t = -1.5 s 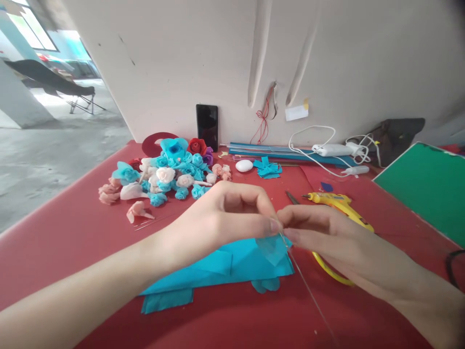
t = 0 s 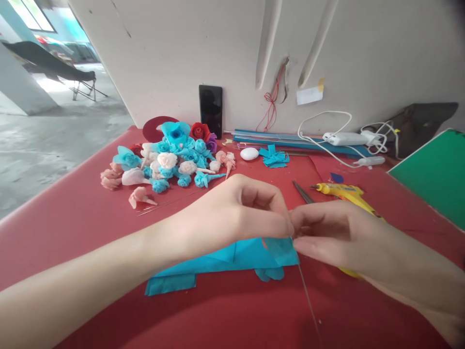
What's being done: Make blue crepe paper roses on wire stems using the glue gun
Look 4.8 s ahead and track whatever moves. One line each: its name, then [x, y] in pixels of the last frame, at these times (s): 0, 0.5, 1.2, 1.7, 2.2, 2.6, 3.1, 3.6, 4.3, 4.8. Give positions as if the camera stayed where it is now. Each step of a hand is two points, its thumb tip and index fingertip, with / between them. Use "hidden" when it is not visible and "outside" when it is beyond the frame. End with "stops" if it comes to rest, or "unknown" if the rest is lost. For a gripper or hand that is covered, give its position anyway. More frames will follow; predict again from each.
blue crepe paper petal on wire stem: [280, 250] [278, 237] [285, 226] [297, 230] [296, 242] [301, 249] [300, 257] [299, 260] [314, 240] [309, 206]
left hand: [297, 231]/[285, 240] [286, 219]/[276, 231] [286, 209]/[288, 228] [300, 225]/[305, 226] [300, 241]/[308, 229] [304, 249]/[311, 232] [302, 260]/[315, 244] [299, 256]/[319, 242] [310, 240]/[319, 235] [305, 213]/[304, 216]
right hand: [280, 243]/[279, 251] [286, 228]/[286, 245] [293, 225]/[298, 238] [300, 229]/[310, 247] [291, 242]/[297, 256] [282, 242]/[280, 252] [284, 250]/[284, 267] [282, 256]/[288, 264] [305, 242]/[320, 265] [303, 223]/[304, 239]

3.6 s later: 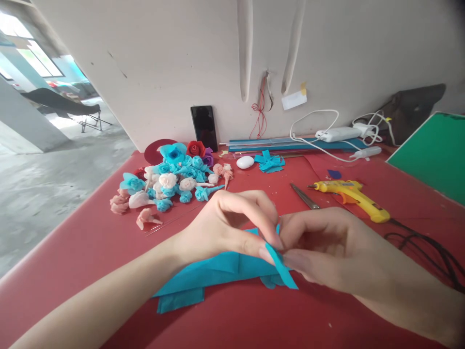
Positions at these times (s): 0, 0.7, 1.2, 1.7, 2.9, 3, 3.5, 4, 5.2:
blue crepe paper petal on wire stem: [281, 266] [294, 245] [289, 214] [280, 203] [282, 206] [282, 203] [277, 208] [273, 206] [265, 193]
left hand: [282, 262]/[288, 248] [290, 246]/[295, 241] [285, 221]/[283, 224] [275, 208]/[275, 214] [279, 211]/[295, 220] [272, 205]/[296, 218] [297, 224]/[286, 230] [285, 215]/[286, 228] [278, 200]/[281, 211]
right hand: [270, 263]/[275, 270] [288, 248]/[301, 268] [289, 229]/[287, 245] [271, 220]/[270, 231] [278, 230]/[291, 239] [279, 227]/[291, 236] [278, 228]/[292, 242] [276, 225]/[285, 233] [292, 179]/[311, 198]

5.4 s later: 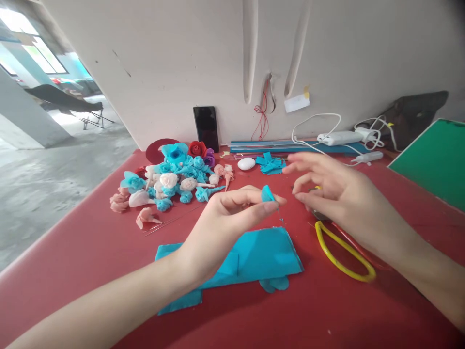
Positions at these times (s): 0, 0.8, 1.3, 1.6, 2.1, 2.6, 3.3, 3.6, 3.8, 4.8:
blue crepe paper petal on wire stem: [267, 195] [263, 194] [265, 196] [268, 199] [269, 200] [274, 203] [272, 199] [272, 204] [277, 210] [285, 224]
left hand: [280, 201]/[283, 212] [274, 202]/[274, 216] [279, 203]/[278, 221] [280, 208]/[279, 222] [279, 210]/[281, 229] [259, 195]/[257, 225] [283, 211]/[288, 227] [285, 214]/[292, 227] [290, 224]/[301, 241] [280, 200]/[288, 197]
right hand: [294, 191]/[286, 161] [287, 211]/[289, 222] [319, 191]/[320, 209] [302, 183]/[295, 182] [284, 221]/[275, 229] [285, 225]/[284, 249] [284, 229]/[278, 242] [284, 233]/[280, 250] [281, 236]/[281, 250] [287, 235]/[312, 283]

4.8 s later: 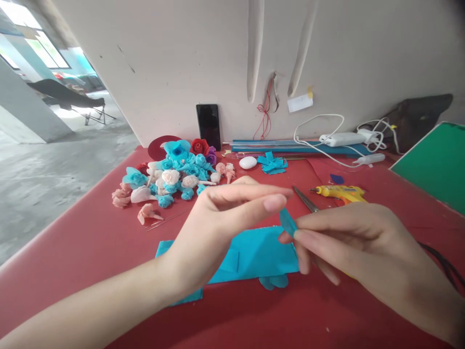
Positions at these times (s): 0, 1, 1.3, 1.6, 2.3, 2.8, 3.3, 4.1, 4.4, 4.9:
blue crepe paper petal on wire stem: [288, 222] [286, 210] [284, 210] [283, 209] [290, 234] [293, 237] [288, 205] [290, 209] [288, 204] [307, 230]
left hand: [284, 197]/[293, 194] [293, 217]/[294, 224] [291, 214]/[293, 228] [288, 214]/[292, 232] [287, 220]/[297, 238] [287, 236]/[290, 246] [273, 187]/[283, 211] [293, 222]/[306, 231] [290, 217]/[299, 226] [293, 238]/[304, 249]
right hand: [290, 232]/[313, 280] [295, 228]/[292, 252] [290, 228]/[279, 243] [291, 225]/[301, 257] [303, 245]/[305, 267] [300, 242]/[301, 262] [294, 219]/[301, 243] [283, 236]/[274, 234] [297, 216]/[296, 218] [295, 235]/[295, 232]

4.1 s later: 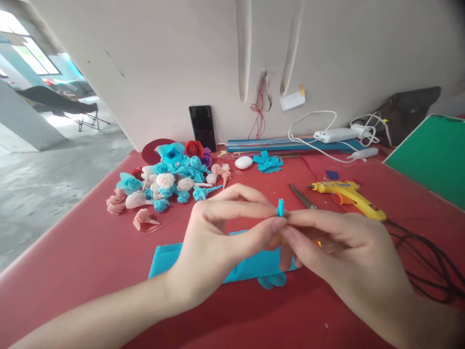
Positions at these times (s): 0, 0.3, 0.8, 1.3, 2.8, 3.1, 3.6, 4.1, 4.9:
blue crepe paper petal on wire stem: [281, 208] [279, 204] [298, 229] [297, 221] [303, 213] [300, 208] [294, 190] [289, 197] [279, 190]
left hand: [285, 222]/[297, 230] [281, 217]/[289, 226] [286, 238]/[296, 249] [281, 232]/[293, 235] [287, 227]/[299, 230] [280, 212]/[285, 204] [290, 228]/[294, 225] [277, 204]/[286, 215] [267, 191]/[276, 201]
right hand: [276, 236]/[266, 234] [289, 215]/[288, 217] [287, 234]/[287, 232] [286, 223]/[292, 226] [289, 219]/[293, 221] [291, 214]/[294, 215] [284, 191]/[284, 196] [278, 198]/[277, 201] unknown

